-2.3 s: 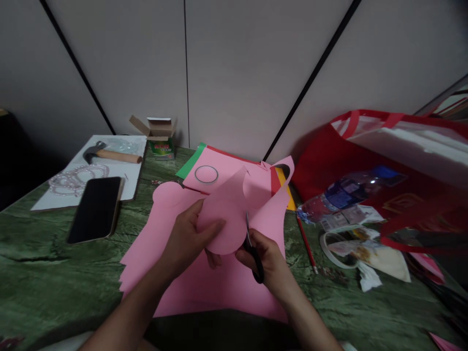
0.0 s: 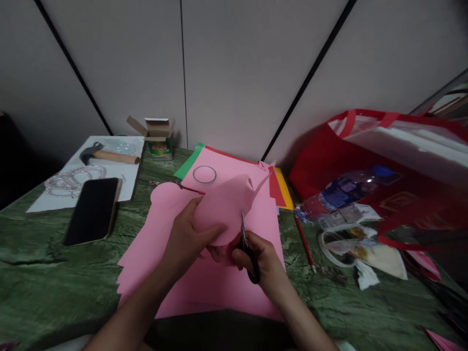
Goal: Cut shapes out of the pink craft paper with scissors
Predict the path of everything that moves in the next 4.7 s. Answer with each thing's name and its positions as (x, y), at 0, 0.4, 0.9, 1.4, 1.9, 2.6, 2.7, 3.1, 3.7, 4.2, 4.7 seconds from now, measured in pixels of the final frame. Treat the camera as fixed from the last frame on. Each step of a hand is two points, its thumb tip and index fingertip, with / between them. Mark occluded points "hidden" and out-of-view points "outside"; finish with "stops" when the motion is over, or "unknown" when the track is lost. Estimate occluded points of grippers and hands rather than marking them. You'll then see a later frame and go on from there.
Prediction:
left hand: (226, 226)/(212, 203) (231, 228)/(217, 202) (231, 228)/(216, 203) (229, 228)/(214, 203) (229, 229)/(212, 199) (225, 223)/(216, 209) (223, 218)/(217, 215) (227, 225)/(225, 236) (226, 231)/(219, 249) stops
right hand: (230, 249)/(236, 252) (231, 251)/(238, 249) (232, 251)/(238, 249) (232, 249)/(240, 253) (232, 248)/(240, 253) (232, 248)/(238, 253) (231, 249)/(238, 254) (230, 248)/(237, 253) (230, 259)/(238, 252) (231, 256)/(238, 252) (230, 253)/(238, 252)

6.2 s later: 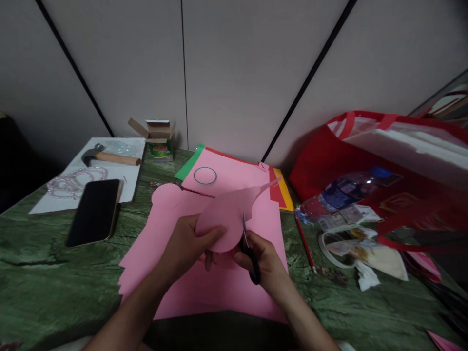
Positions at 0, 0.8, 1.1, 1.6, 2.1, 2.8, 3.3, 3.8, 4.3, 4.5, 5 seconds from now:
left hand: (226, 229)/(219, 240) (228, 230)/(223, 241) (227, 230)/(222, 240) (226, 229)/(220, 240) (226, 226)/(218, 239) (225, 226)/(217, 238) (225, 223)/(217, 234) (223, 222)/(217, 232) (218, 216)/(214, 230) (217, 214)/(215, 223) (228, 234)/(222, 241)

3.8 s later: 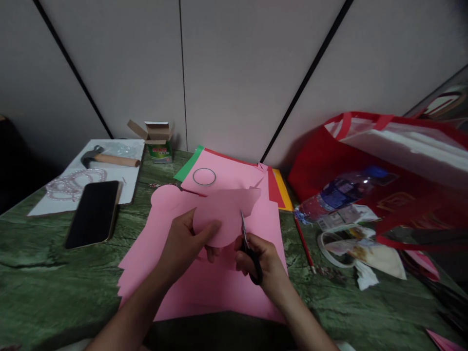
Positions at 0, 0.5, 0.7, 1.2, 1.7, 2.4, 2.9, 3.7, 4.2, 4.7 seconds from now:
left hand: (222, 222)/(216, 232) (217, 216)/(213, 231) (216, 214)/(214, 224) (227, 235)/(221, 242) (230, 243)/(225, 249) (229, 243)/(222, 252) (229, 243)/(224, 252) (227, 238)/(221, 253) (226, 237)/(221, 254) (226, 234)/(220, 252)

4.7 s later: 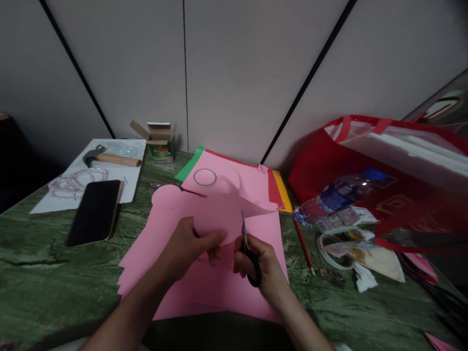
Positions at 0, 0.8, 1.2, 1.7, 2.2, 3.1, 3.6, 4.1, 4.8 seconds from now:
left hand: (226, 234)/(220, 252) (234, 240)/(232, 255) (232, 238)/(229, 259) (232, 238)/(229, 259) (233, 237)/(228, 259) (230, 234)/(226, 254) (228, 232)/(223, 252) (226, 230)/(219, 248) (227, 229)/(218, 259)
right hand: (230, 252)/(238, 258) (232, 250)/(238, 248) (232, 250)/(240, 250) (233, 249)/(239, 251) (233, 249)/(240, 254) (233, 251)/(240, 253) (234, 249)/(240, 255) (233, 250)/(241, 255) (225, 254)/(232, 255)

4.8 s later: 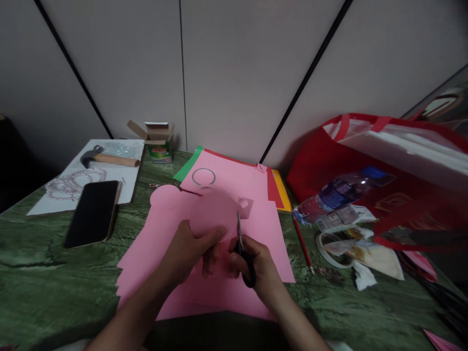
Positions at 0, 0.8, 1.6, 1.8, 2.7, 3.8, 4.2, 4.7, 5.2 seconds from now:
left hand: (226, 229)/(217, 259) (230, 235)/(220, 263) (232, 237)/(222, 261) (231, 237)/(221, 261) (231, 235)/(222, 262) (232, 235)/(224, 261) (231, 234)/(225, 262) stops

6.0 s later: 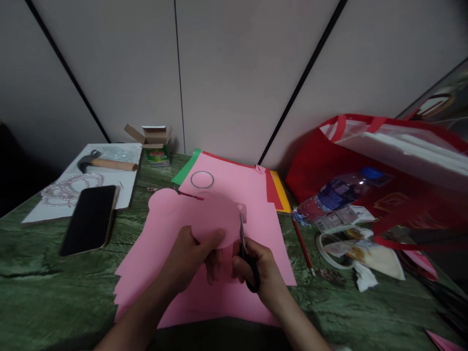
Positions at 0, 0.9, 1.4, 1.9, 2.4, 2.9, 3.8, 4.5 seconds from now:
left hand: (226, 232)/(223, 262) (233, 243)/(225, 267) (233, 242)/(222, 268) (231, 240)/(223, 268) (231, 240)/(221, 269) (228, 237)/(218, 267) (226, 233)/(217, 266) (224, 231)/(215, 263)

